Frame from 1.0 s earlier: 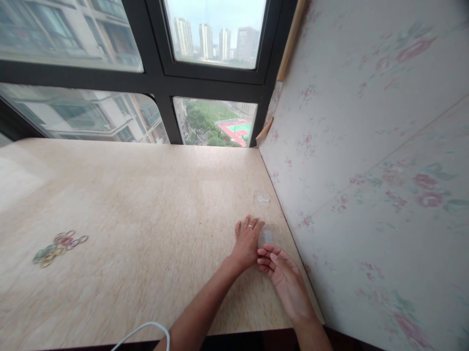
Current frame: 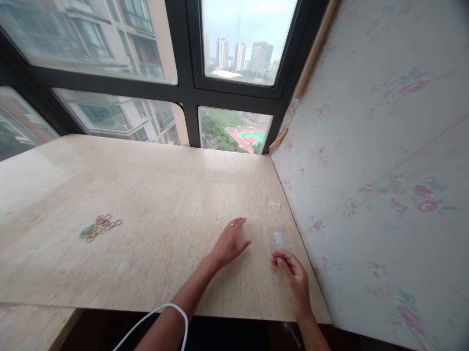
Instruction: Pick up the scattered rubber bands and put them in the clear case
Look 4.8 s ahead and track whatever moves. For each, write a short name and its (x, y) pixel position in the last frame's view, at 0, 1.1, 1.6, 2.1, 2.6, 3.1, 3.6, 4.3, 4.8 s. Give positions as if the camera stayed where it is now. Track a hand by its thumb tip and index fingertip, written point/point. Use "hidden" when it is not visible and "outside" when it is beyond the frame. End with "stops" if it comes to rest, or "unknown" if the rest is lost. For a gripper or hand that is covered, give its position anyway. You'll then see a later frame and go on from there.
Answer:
left hand: (247, 241)/(246, 219) (135, 223)/(134, 220) (144, 215)/(147, 210) (147, 218)/(147, 215) (161, 198)/(163, 198) (172, 198)/(173, 197) (175, 206)/(179, 207) (170, 217)/(168, 210) (160, 212)/(166, 210)
right hand: (278, 258)/(276, 254) (267, 262)/(268, 258) stops

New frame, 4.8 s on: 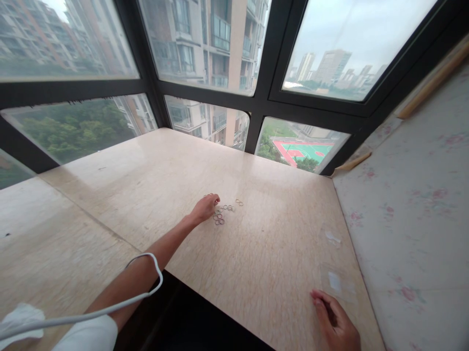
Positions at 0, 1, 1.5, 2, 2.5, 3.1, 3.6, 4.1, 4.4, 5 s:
left hand: (215, 204)/(219, 204) (210, 204)/(211, 208) (208, 196)/(207, 200) (215, 215)/(210, 209) (185, 204)/(184, 202) (201, 213)/(204, 208) (201, 208)/(203, 211) (178, 206)/(181, 203) (200, 211)/(204, 209) (197, 196)/(200, 195)
right hand: (316, 300)/(314, 295) (316, 299)/(314, 295) (316, 300)/(314, 295) (317, 300)/(314, 295) (305, 291)/(302, 286) (222, 220)/(220, 220) (219, 208)/(218, 211) (217, 207)/(215, 204) (238, 214)/(235, 213) (245, 198)/(242, 199)

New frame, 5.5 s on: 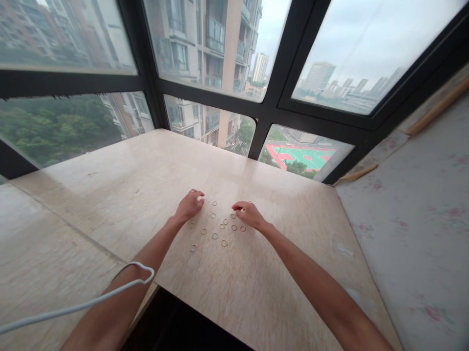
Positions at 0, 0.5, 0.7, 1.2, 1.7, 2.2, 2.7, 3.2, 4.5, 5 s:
left hand: (202, 199)/(204, 197) (222, 211)/(226, 210) (234, 227)/(238, 226) (241, 261)/(247, 260) (240, 259)/(245, 258) (216, 242)/(219, 240) (183, 213)/(185, 209) (182, 226)/(178, 230) (270, 293)/(271, 290) (271, 294)/(272, 291)
right hand: (241, 209)/(235, 208) (240, 205)/(242, 201) (240, 207)/(242, 203) (240, 207)/(240, 201) (252, 207)/(253, 200) (282, 226)/(283, 229) (297, 287)/(297, 288) (298, 284)/(295, 283) unknown

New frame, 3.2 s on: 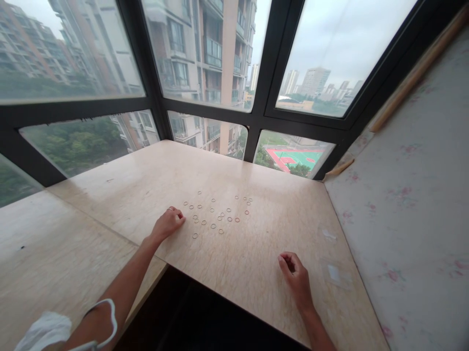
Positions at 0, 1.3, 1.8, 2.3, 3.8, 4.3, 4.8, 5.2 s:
yellow rubber band: (221, 232) (221, 232) (221, 232) (221, 232) hidden hidden (229, 234) (230, 238)
left hand: (185, 218)/(183, 221) (258, 266)/(260, 265) (259, 266)/(261, 266) unknown

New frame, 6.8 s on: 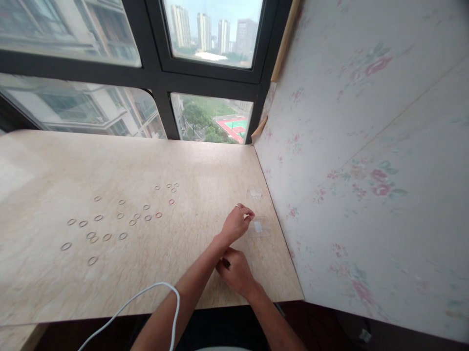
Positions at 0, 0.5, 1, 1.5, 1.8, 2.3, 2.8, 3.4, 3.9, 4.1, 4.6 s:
yellow rubber band: (133, 222) (133, 222) (133, 222) (133, 222) (131, 227) (132, 231) (146, 231) (231, 230) (258, 222) hidden hidden
left hand: (251, 217)/(255, 218) (225, 216)/(230, 216) (194, 228)/(201, 225) (195, 234)/(198, 235) (194, 233)/(199, 231) (192, 234)/(197, 235) (193, 233)/(194, 236) (195, 228)/(201, 227) (196, 228)/(201, 227) (195, 228)/(200, 226) (131, 238)/(138, 233)
right hand: (220, 261)/(216, 264) (217, 258)/(209, 259) (202, 253)/(200, 242) (132, 225)/(130, 223) (133, 227)/(133, 226) (137, 232)/(138, 233) (144, 241)/(150, 238) (229, 229)/(233, 232) (257, 220)/(257, 218) (251, 229)/(250, 225) (221, 251)/(221, 248)

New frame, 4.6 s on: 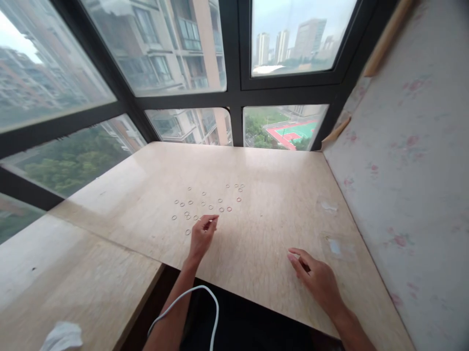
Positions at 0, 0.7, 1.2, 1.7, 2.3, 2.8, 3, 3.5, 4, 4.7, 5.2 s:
yellow rubber band: (188, 217) hidden hidden (196, 218) (275, 222) (328, 232) (332, 232) hidden hidden hidden hidden
left hand: (216, 219)/(219, 217) (185, 219)/(187, 223) (183, 220)/(183, 226) (194, 221)/(193, 224) (274, 219)/(274, 222) (326, 232)/(330, 235) (329, 232)/(332, 235) (283, 227)/(287, 225) (241, 233)/(246, 232) (238, 236)/(240, 240) (238, 236)/(239, 240)
right hand: (292, 255)/(288, 252) (290, 259)/(288, 253) (290, 259)/(288, 255) (290, 259)/(287, 256) (291, 257)/(285, 256) (293, 262)/(288, 263) (294, 263)/(289, 264) (293, 259)/(284, 260) (264, 237)/(261, 239) (198, 217)/(197, 217) (194, 217)/(198, 221)

